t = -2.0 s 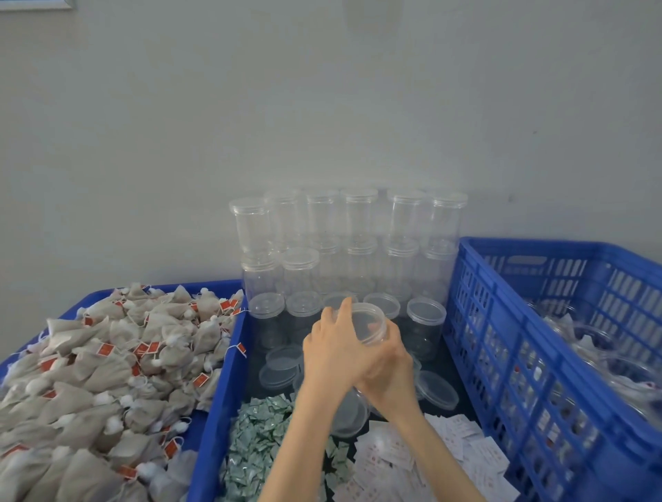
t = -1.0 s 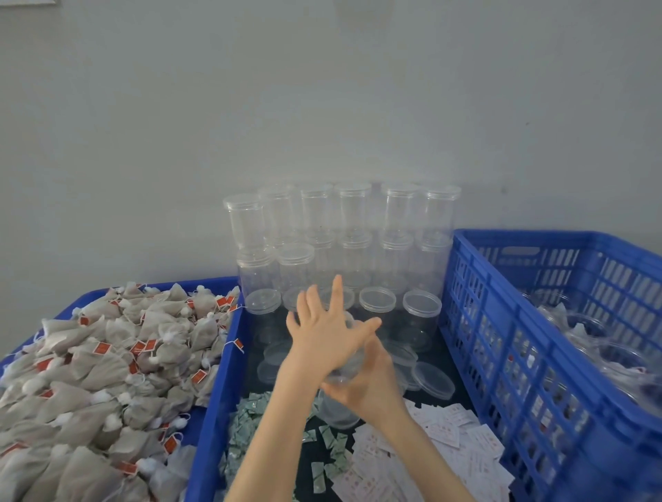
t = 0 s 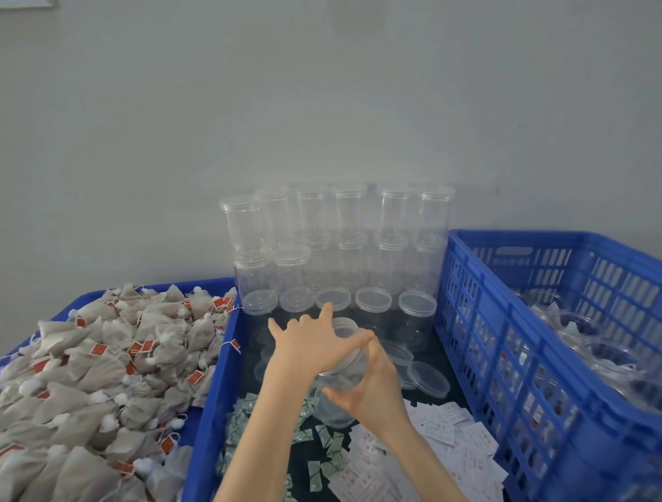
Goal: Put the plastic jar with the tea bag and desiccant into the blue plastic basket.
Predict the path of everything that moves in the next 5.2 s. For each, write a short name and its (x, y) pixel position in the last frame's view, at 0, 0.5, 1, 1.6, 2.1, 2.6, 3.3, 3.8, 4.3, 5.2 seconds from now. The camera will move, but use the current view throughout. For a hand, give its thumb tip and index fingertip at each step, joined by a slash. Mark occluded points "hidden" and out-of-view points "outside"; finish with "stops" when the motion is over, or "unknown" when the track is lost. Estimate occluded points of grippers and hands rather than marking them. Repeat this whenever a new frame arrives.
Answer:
clear plastic jar: (349, 362) (352, 368) (362, 378) (363, 374) (422, 367) (416, 370) (288, 370) (261, 390) (254, 393) (245, 393)
clear round jar lid: (339, 341) (348, 345) (356, 358) (356, 341) (364, 346) (369, 352) (355, 352) stops
left hand: (372, 332)/(332, 298) (376, 372)/(347, 300) (358, 398)/(364, 321) (377, 350)/(367, 319) (378, 345)/(358, 325) (381, 358)/(371, 338) (230, 312)/(231, 322) (170, 359)/(170, 341) (154, 344)/(165, 346) (239, 330)/(249, 320)
right hand: (319, 388)/(349, 331) (328, 396)/(356, 334) (331, 410)/(354, 345) (337, 403)/(364, 340) (394, 387)/(431, 344) (389, 389)/(424, 346) (262, 399)/(295, 341) (234, 426)/(266, 358) (227, 431)/(260, 361) (219, 427)/(248, 358)

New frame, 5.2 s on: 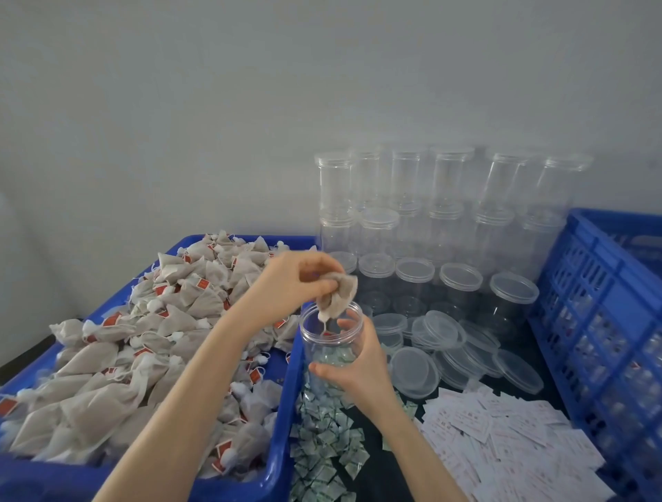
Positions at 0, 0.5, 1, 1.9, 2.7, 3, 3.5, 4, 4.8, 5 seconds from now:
clear plastic jar: (333, 345) (335, 345) (341, 344) (347, 334) (350, 343) (347, 345) (331, 347) (334, 340) (344, 340) (341, 340)
tea bag with red tag: (337, 295) (336, 359) (340, 364) hidden hidden hidden hidden hidden hidden hidden
tea bag with red tag: hidden hidden (254, 280) (344, 323) (345, 357) (340, 360) hidden hidden hidden hidden
tea bag with red tag: hidden hidden hidden hidden hidden (246, 292) (302, 262) (345, 351) (355, 350) (353, 349)
left hand: (337, 284)/(348, 275) (338, 319)/(351, 319) (256, 295)/(263, 287) (339, 303)/(353, 303) (249, 297)/(246, 281) (240, 291)/(248, 284) (290, 249)/(301, 244) (308, 282)/(318, 279) (293, 318)/(299, 315) (294, 289)/(295, 286)
right hand: (309, 371)/(337, 313) (312, 372)/(338, 313) (316, 370)/(345, 317) (319, 362)/(348, 308) (322, 366)/(354, 316) (322, 373)/(352, 319) (309, 375)/(335, 322) (312, 369)/(338, 319) (319, 364)/(349, 317) (318, 363)/(347, 315)

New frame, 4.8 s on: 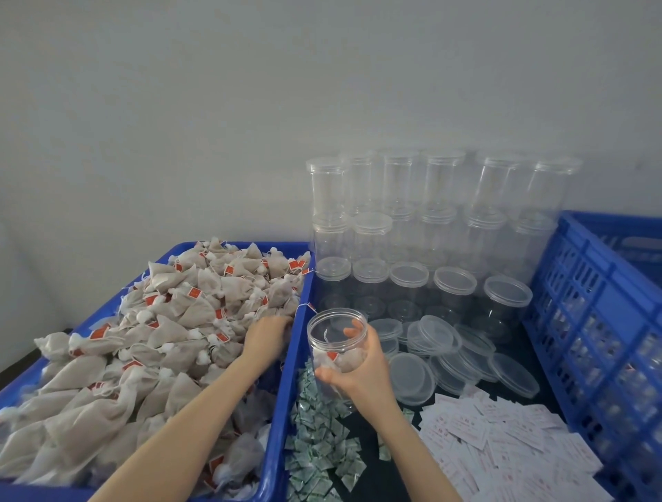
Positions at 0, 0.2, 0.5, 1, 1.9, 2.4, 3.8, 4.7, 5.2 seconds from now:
clear plastic jar: (338, 349) (336, 348) (326, 352) (334, 351) (335, 351) (340, 353) (357, 354) (416, 369) (424, 366)
tea bag with red tag: hidden (285, 306) (303, 270) (337, 355) (340, 364) (346, 365) hidden hidden hidden
tea bag with red tag: hidden hidden hidden hidden hidden hidden (359, 344) (413, 363) (421, 360)
left hand: (287, 326)/(293, 323) (287, 296)/(288, 293) (302, 260)/(305, 251) (330, 343)/(342, 336) (273, 343)/(269, 338) (285, 340)/(288, 334) (364, 329)/(371, 332) (357, 337)/(358, 332) (339, 352)/(342, 349)
right hand: (314, 374)/(343, 325) (312, 373)/(341, 323) (305, 378)/(332, 331) (310, 380)/(337, 322) (308, 377)/(339, 324) (313, 379)/(345, 327) (331, 382)/(357, 327) (384, 392)/(420, 345) (389, 393)/(426, 340)

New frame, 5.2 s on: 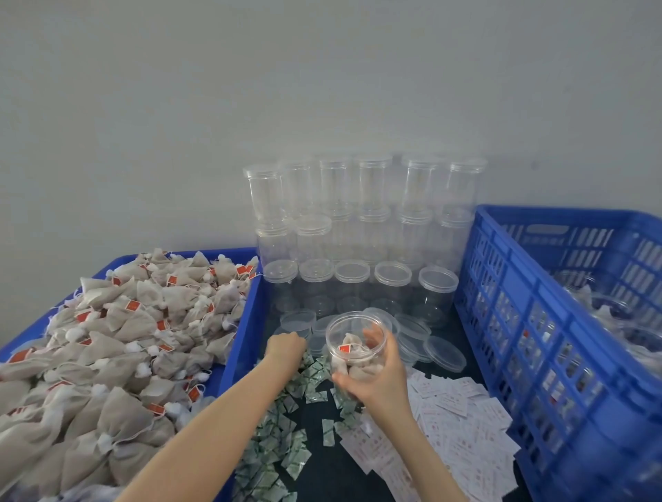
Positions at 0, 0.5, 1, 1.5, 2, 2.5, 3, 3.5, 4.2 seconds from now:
clear plastic jar: (358, 353) (364, 355) (382, 368) (429, 353) (451, 356) (440, 359) (433, 361) (430, 362) (452, 309)
tea bag with red tag: (355, 348) (362, 350) (394, 349) (427, 348) (447, 350) (438, 351) hidden hidden hidden
small green desiccant packet: hidden (356, 296) (382, 377) (429, 369) (448, 371) (439, 372) (433, 374) (428, 375) hidden
white packet with red print: hidden hidden hidden hidden (405, 381) (417, 287) (429, 361) (428, 355) (454, 303)
left hand: (286, 351)/(290, 348) (349, 294)/(353, 294) (376, 349)/(379, 352) (389, 359)/(386, 358) (400, 384)/(407, 377) (412, 282)/(409, 278) (426, 338)/(431, 334) (437, 328)/(444, 333) (453, 296)/(456, 260)
right hand: (327, 381)/(359, 329) (333, 381)/(368, 331) (344, 393)/(381, 332) (398, 379)/(433, 330) (418, 375)/(460, 331) (408, 376)/(448, 335) (399, 382)/(434, 333) (393, 382)/(429, 332) (415, 316)/(458, 269)

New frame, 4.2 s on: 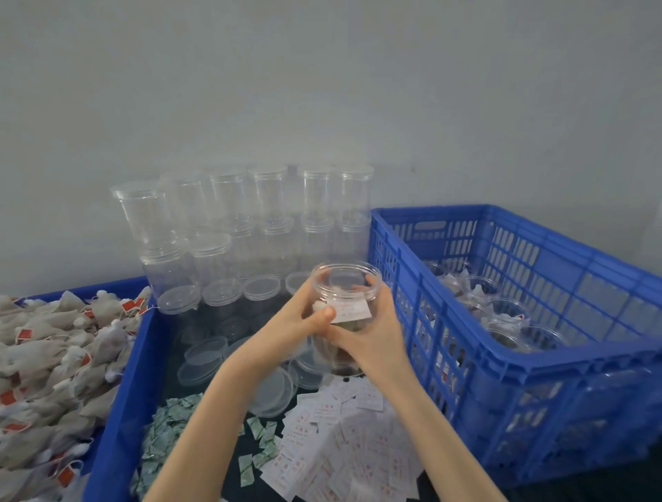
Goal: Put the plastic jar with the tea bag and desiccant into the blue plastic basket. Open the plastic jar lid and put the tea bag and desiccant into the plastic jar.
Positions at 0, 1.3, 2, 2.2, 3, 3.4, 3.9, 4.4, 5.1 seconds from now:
clear plastic jar: (345, 316) (474, 304) (486, 300) (473, 291) (439, 274) (437, 273) (433, 270) (440, 271) (440, 271)
white packet with red print: (346, 309) (479, 318) (489, 310) (475, 300) (447, 289) hidden hidden hidden hidden
left hand: (343, 304)/(345, 267) (349, 284)/(358, 278) (335, 312)/(345, 306) (335, 317)/(345, 311) (321, 319)/(332, 315) (336, 314)/(346, 307) (333, 320)/(344, 314) (328, 319)/(339, 314) (288, 309)/(294, 300)
right hand: (309, 330)/(349, 275) (444, 295)/(459, 273) (465, 289)/(486, 270) (452, 280)/(484, 272) (421, 276)/(426, 253) (425, 286)/(429, 246) (417, 282)/(424, 245) (429, 289)/(431, 239) (333, 219)/(337, 199)

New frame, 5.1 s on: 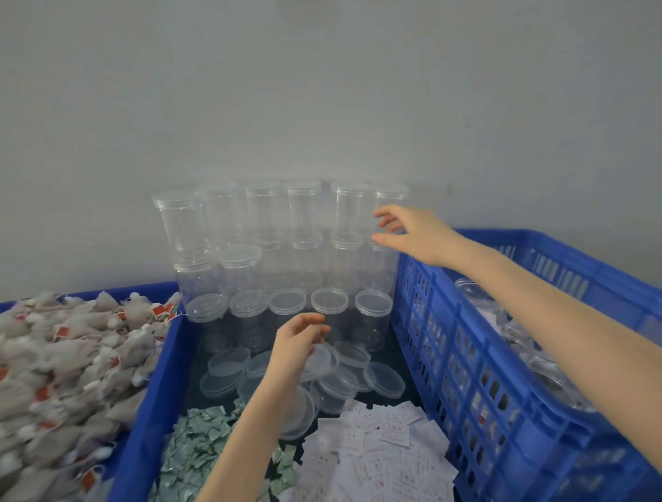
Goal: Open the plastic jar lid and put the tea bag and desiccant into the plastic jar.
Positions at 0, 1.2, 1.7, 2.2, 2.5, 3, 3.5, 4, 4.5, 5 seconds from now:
clear plastic jar: (185, 227) (186, 223) (177, 199) (321, 306) (319, 361) (327, 368) (326, 373) (318, 370) (295, 402) (292, 398)
clear round jar lid: (178, 199) (180, 198) (163, 167) (322, 275) (312, 323) (323, 333) (322, 343) (310, 339) (288, 374) (277, 370)
left hand: (316, 329)/(324, 320) (215, 236)/(150, 216) (214, 213)/(144, 195) (319, 337)/(312, 291) (332, 339)/(326, 294) (343, 346)/(297, 290) (341, 362)/(308, 295) (344, 352)/(320, 308) (315, 391)/(313, 333) (312, 348)/(274, 337)
right hand: (370, 240)/(374, 219) (236, 290)/(272, 257) (254, 266)/(284, 241) (302, 327)/(325, 290) (296, 385)/(313, 328) (299, 388)/(328, 334) (294, 398)/(330, 343) (286, 393)/(330, 337) (270, 426)/(311, 350) (273, 410)/(311, 350)

